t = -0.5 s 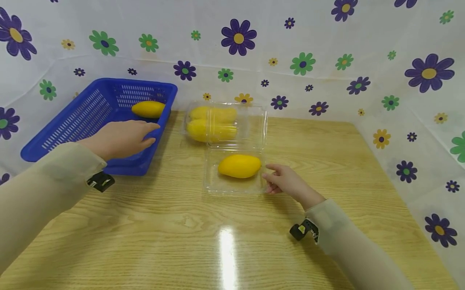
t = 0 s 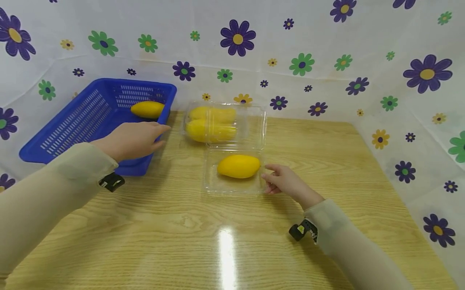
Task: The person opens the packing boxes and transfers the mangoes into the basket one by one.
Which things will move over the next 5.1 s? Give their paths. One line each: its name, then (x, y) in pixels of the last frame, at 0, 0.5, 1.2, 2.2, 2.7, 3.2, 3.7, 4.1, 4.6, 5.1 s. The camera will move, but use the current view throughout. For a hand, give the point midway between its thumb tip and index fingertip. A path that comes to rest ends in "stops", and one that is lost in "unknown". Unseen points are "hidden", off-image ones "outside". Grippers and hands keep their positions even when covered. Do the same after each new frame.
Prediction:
yellow mango: (239, 167) (239, 167) (239, 167) (241, 167) (243, 173) (242, 173) (237, 164) (236, 156) (235, 146) (228, 136)
left hand: (165, 137) (182, 140) (208, 149) (235, 161) (238, 171) (235, 171) (230, 163) (229, 156) (228, 147) (221, 137)

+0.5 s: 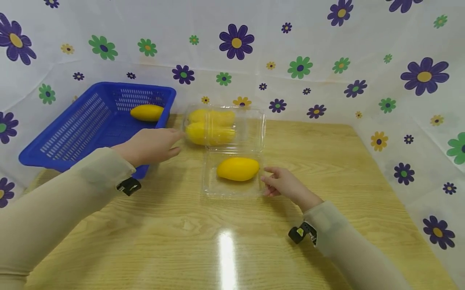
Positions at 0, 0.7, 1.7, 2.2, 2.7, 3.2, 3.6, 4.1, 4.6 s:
yellow mango: (238, 169) (238, 169) (240, 169) (242, 175) (241, 175) (237, 166) (235, 158) (234, 148) (227, 139)
left hand: (181, 143) (207, 151) (234, 164) (238, 173) (234, 174) (230, 166) (228, 158) (227, 150) (220, 140)

